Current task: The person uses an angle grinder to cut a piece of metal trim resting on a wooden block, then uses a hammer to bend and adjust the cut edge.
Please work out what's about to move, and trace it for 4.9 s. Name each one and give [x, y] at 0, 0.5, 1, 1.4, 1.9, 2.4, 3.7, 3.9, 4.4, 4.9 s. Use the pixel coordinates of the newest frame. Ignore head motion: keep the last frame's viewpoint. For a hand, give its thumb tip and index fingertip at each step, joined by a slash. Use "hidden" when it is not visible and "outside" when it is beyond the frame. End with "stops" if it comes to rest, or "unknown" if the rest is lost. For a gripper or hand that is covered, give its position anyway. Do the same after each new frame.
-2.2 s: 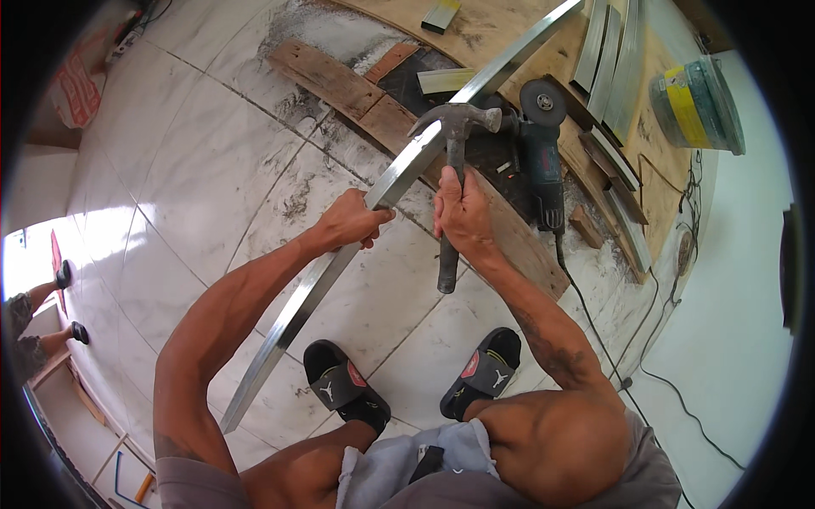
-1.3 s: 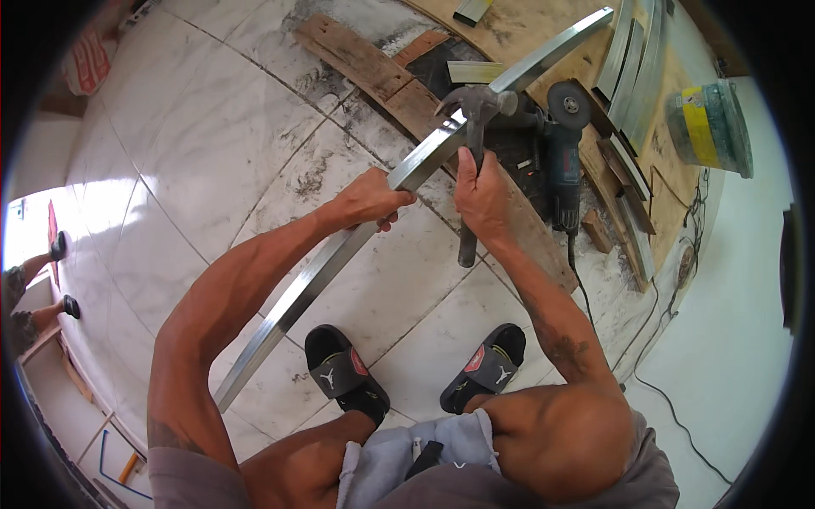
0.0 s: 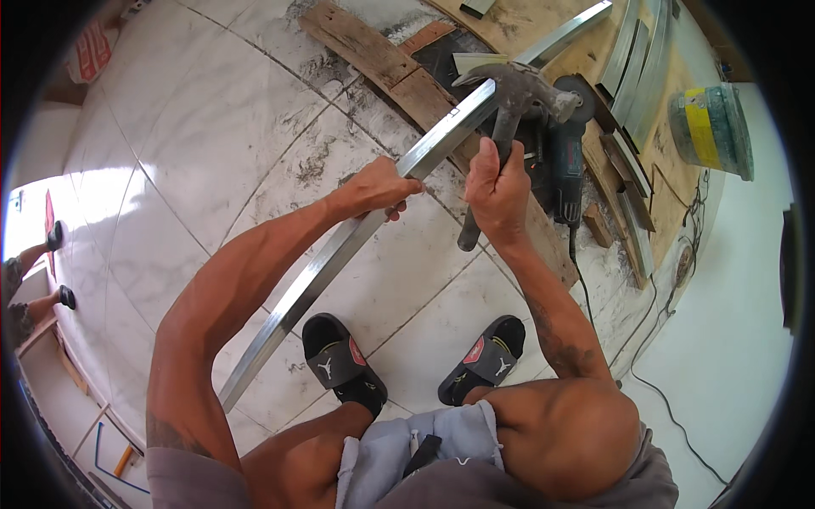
long silver metal trim: [424, 154] [433, 151] [433, 153] [436, 152] [423, 156] [437, 152] [441, 164] [454, 161] [437, 154] [411, 155]
claw hammer: [502, 135] [487, 143] [493, 138] [496, 135] [499, 136] [490, 147] [539, 164] [574, 198] [509, 303] [505, 300]
left hand: [422, 185]/[404, 195] [435, 182]/[415, 194] [429, 190]/[411, 203] [433, 188]/[417, 197] [420, 187]/[405, 195] [437, 182]/[421, 190] [430, 193]/[413, 192] [429, 196]/[415, 178] [409, 191]/[398, 163] [391, 178]/[390, 158]
right hand: [474, 138]/[480, 148] [480, 146]/[492, 150] [477, 136]/[481, 143] [479, 133]/[486, 141] [477, 138]/[480, 150] [477, 145]/[491, 152] [524, 162]/[518, 180] [560, 203]/[554, 215] [498, 315]/[511, 302] [507, 314]/[515, 297]

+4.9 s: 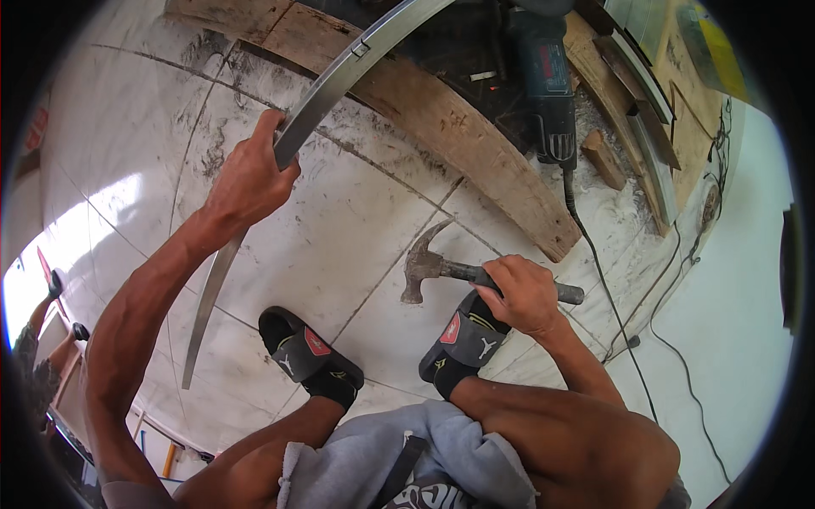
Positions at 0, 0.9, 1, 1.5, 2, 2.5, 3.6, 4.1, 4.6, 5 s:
long silver metal trim: [309, 112] [298, 107] [297, 107] [304, 101] [327, 95] [335, 89] [299, 69] [287, 63] [285, 56] [308, 35]
dark teal angle grinder: [545, 66] [545, 66] [545, 66] [545, 66] [542, 52] [542, 54] [570, 184] [547, 214] [523, 222] [436, 264]
left hand: [290, 149]/[284, 125] [284, 145]/[285, 126] [284, 147]/[288, 126] [291, 149]/[280, 121] [300, 142]/[291, 115] [297, 152]/[290, 118] [246, 119]/[249, 85] [247, 105]/[250, 76] [255, 104]/[249, 74] [343, 183]/[308, 77]
right hand: [481, 286]/[488, 266] [480, 280]/[484, 259] [478, 277]/[483, 257] [522, 194]/[545, 169] [526, 102]/[574, 79] [526, 109]/[574, 84] [554, 261]/[566, 222] [534, 293]/[545, 249] [520, 302]/[523, 259] [483, 333]/[449, 283]

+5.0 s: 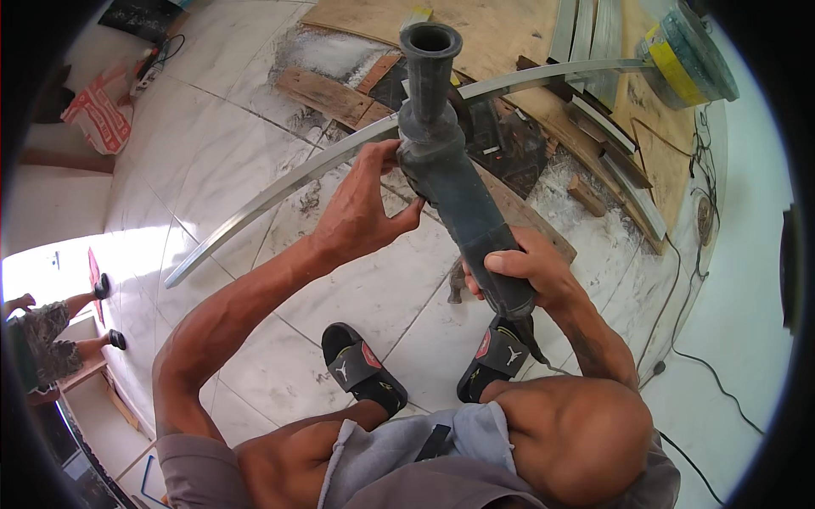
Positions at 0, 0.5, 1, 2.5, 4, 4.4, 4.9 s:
long silver metal trim: [367, 137] [367, 137] [367, 137] [393, 122] [381, 147] [378, 157] [387, 164]
dark teal angle grinder: [458, 197] [386, 197] [380, 168] [382, 157] [391, 173] [391, 180] [397, 181]
left hand: [415, 199]/[403, 143] [342, 200]/[331, 166] [342, 174]/[332, 146] [347, 176]/[332, 152] [366, 200]/[350, 190] [366, 202]/[357, 186] [368, 208]/[355, 197]
right hand: [490, 257]/[474, 256] [394, 263]/[407, 237] [389, 223]/[407, 195] [390, 200]/[406, 184] [412, 215]/[421, 190] [418, 220]/[427, 191] [424, 223]/[432, 195]

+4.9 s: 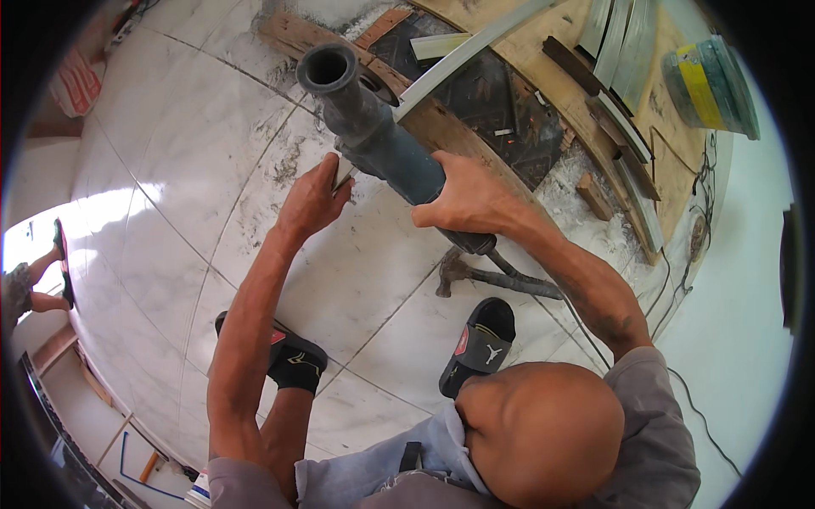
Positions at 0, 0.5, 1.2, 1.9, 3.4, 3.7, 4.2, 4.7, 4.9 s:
dark teal angle grinder: [397, 159] [396, 155] [395, 155] [398, 156] [396, 153] [396, 153] [397, 153] [385, 149] [373, 155]
left hand: [352, 181]/[337, 166] [364, 170]/[341, 136] [362, 164]/[341, 136] [363, 168]/[341, 141] [357, 168]/[336, 142] [360, 168]/[338, 141] [360, 167]/[340, 140] [340, 169]/[314, 135] [339, 190]/[329, 168]
right hand: [423, 212]/[432, 175] [423, 207]/[433, 174] [423, 203]/[434, 170] [425, 208]/[435, 169] [423, 207]/[434, 171] [424, 208]/[434, 174] [425, 207]/[435, 179] [413, 207]/[427, 165] [405, 211]/[418, 168]

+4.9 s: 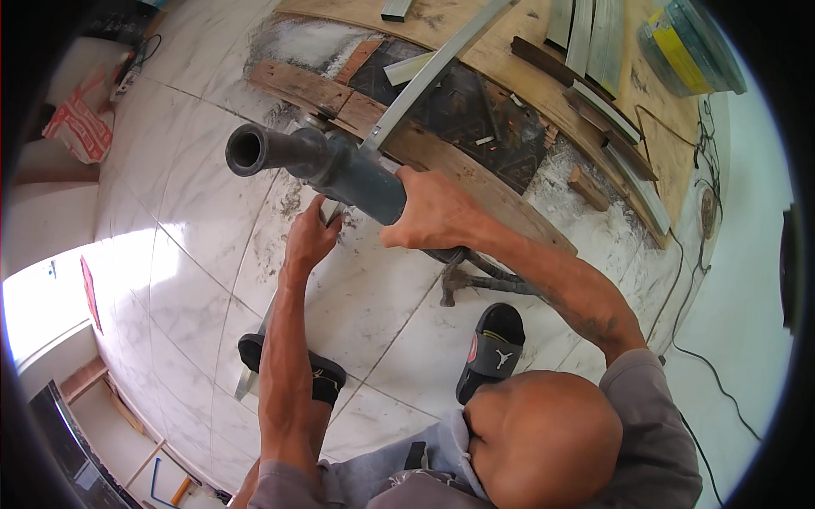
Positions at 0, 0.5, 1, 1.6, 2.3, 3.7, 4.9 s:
long silver metal trim: [357, 165] [374, 172] [382, 165] [382, 165] [382, 165] [376, 148] [357, 157]
dark teal angle grinder: [360, 182] [362, 206] [375, 199] [372, 187] [376, 197] [563, 136] [570, 123]
left hand: [343, 217]/[331, 197] [343, 223]/[337, 205] [343, 214]/[324, 201] [337, 198]/[330, 191] [339, 212]/[340, 203] [331, 215]/[330, 191] [333, 204]/[328, 203]
right hand: [393, 229]/[405, 187] [393, 254]/[405, 210] [400, 248]/[409, 211] [396, 238]/[406, 208] [400, 248]/[411, 219] [577, 174]/[595, 146] [580, 166]/[599, 136]

